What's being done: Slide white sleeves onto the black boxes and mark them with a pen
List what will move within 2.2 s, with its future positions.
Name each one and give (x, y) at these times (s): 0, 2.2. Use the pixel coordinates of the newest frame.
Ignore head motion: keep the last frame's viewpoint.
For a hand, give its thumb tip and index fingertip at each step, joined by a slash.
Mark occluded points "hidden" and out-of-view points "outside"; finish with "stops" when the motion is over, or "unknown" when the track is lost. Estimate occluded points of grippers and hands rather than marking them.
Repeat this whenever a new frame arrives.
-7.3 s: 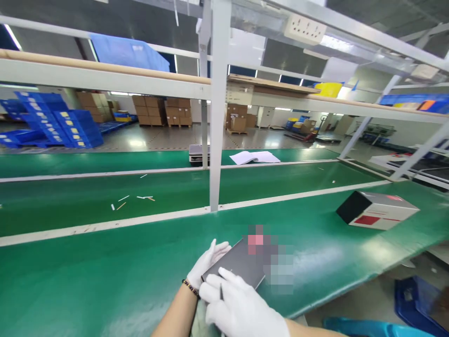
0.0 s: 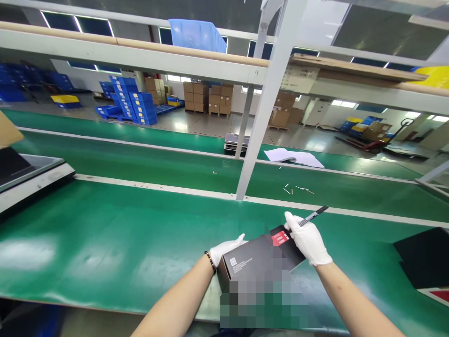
black box with white and red panel: (261, 267) outside
black marker pen: (311, 217) (443, 293)
left hand: (245, 235)/(255, 248) (224, 220)/(234, 219)
right hand: (284, 211)/(288, 230) (446, 282)/outside

